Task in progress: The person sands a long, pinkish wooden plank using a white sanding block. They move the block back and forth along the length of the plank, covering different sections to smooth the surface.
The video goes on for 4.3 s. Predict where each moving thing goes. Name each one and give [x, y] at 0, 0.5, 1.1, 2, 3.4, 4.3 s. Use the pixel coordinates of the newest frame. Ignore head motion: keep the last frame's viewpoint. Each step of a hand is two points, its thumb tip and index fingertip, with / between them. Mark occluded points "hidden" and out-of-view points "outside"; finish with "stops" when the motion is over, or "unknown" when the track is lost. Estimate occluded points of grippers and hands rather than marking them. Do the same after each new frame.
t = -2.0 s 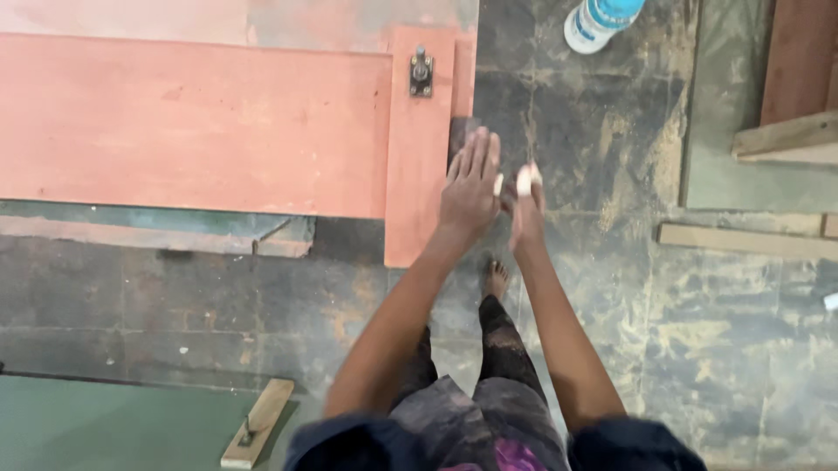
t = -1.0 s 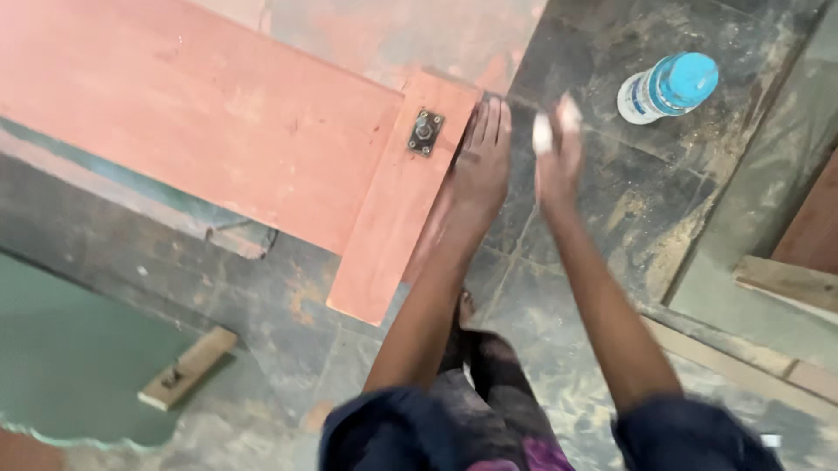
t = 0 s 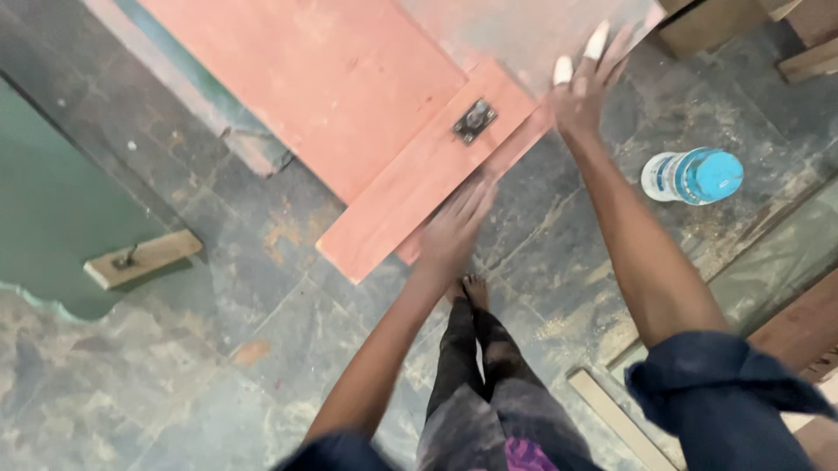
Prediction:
small piece of sandpaper: [469, 187] hidden hidden hidden [466, 194] [509, 159]
left hand: [467, 219]/[487, 188] [477, 224]/[491, 190] [474, 207]/[488, 177] [435, 281]/[445, 231] [467, 253]/[473, 208] [507, 214]/[510, 170]
right hand: [560, 63]/[603, 29] [555, 78]/[601, 35] [542, 79]/[584, 32] [560, 74]/[608, 25] [565, 84]/[590, 33] [552, 82]/[598, 30]

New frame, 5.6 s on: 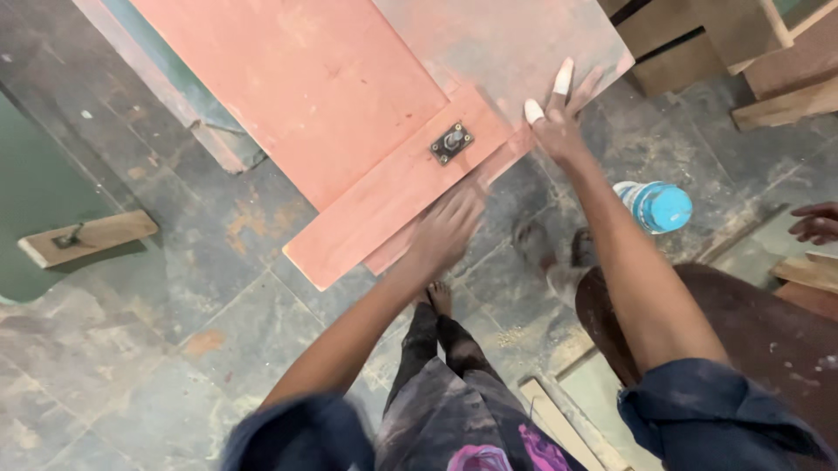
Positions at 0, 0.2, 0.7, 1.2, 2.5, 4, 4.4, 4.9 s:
small piece of sandpaper: hidden hidden hidden hidden hidden [463, 245] [481, 221] [456, 207]
left hand: [472, 227]/[477, 191] [474, 218]/[487, 182] [484, 219]/[498, 184] [449, 234]/[467, 195] [366, 366]/[354, 331] [461, 266]/[456, 256] [429, 273]/[414, 240] [400, 257]/[411, 234]
right hand: [528, 107]/[574, 62] [523, 105]/[572, 61] [521, 109]/[569, 63] [515, 101]/[560, 56] [517, 93]/[560, 44] [467, 252]/[457, 238] [480, 215]/[472, 201] [459, 199]/[450, 189]

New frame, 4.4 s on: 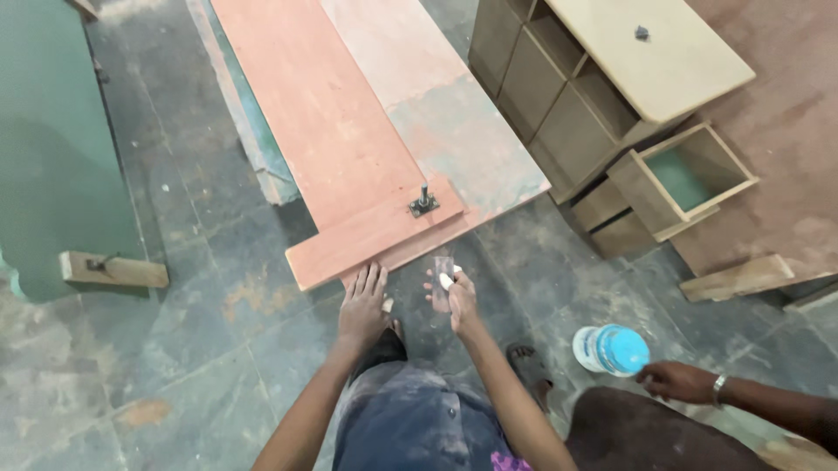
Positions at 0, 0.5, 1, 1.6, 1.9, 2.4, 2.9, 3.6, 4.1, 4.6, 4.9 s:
small piece of sandpaper: [443, 281] [426, 272] [429, 271] [427, 272] [435, 286] [485, 219] [478, 228] [476, 226] [453, 236] [459, 229] [457, 239]
left hand: [391, 300]/[385, 267] [372, 288]/[383, 265] [376, 285]/[388, 267] [375, 283]/[387, 265] [384, 288]/[393, 260] [395, 282]/[406, 247] [397, 286]/[403, 249] [395, 288]/[401, 249] [387, 292]/[396, 252] [392, 300]/[396, 253] [386, 305]/[394, 259]
right hand: [442, 275]/[438, 265] [429, 266]/[424, 258] [433, 265]/[429, 257] [433, 266]/[429, 258] [443, 280]/[442, 265] [481, 241]/[478, 214] [471, 252]/[473, 218] [468, 251]/[470, 213] [453, 260]/[451, 225] [454, 258]/[448, 227] [462, 261]/[454, 228]

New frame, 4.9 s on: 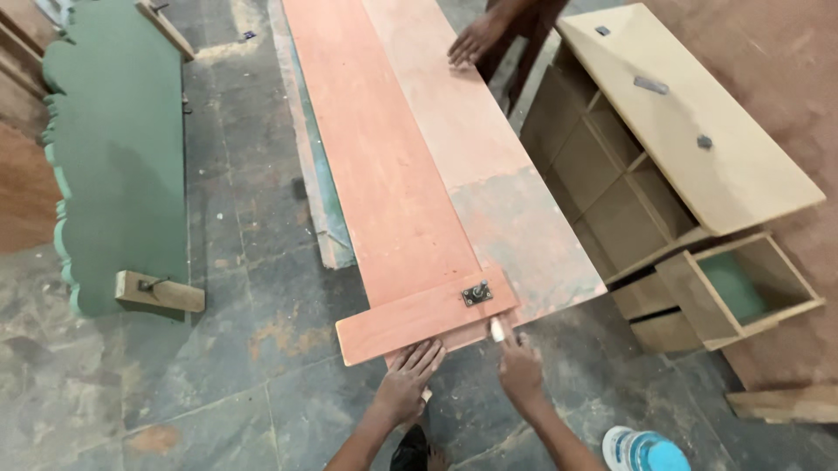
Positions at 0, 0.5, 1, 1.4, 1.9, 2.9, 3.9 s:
small piece of sandpaper: [505, 328] [517, 320] [514, 321] [497, 328] [531, 314] [455, 353] [421, 360]
left hand: [425, 391]/[441, 345] [425, 389]/[442, 342] [427, 391]/[442, 342] [427, 392]/[442, 342] [419, 385]/[430, 343] [411, 391]/[413, 350] [356, 399]/[346, 378]
right hand: [507, 353]/[504, 317] [513, 343]/[512, 307] [503, 345]/[509, 307] [489, 356]/[493, 319] [508, 345]/[510, 330] [467, 371]/[470, 340] [429, 374]/[425, 344]

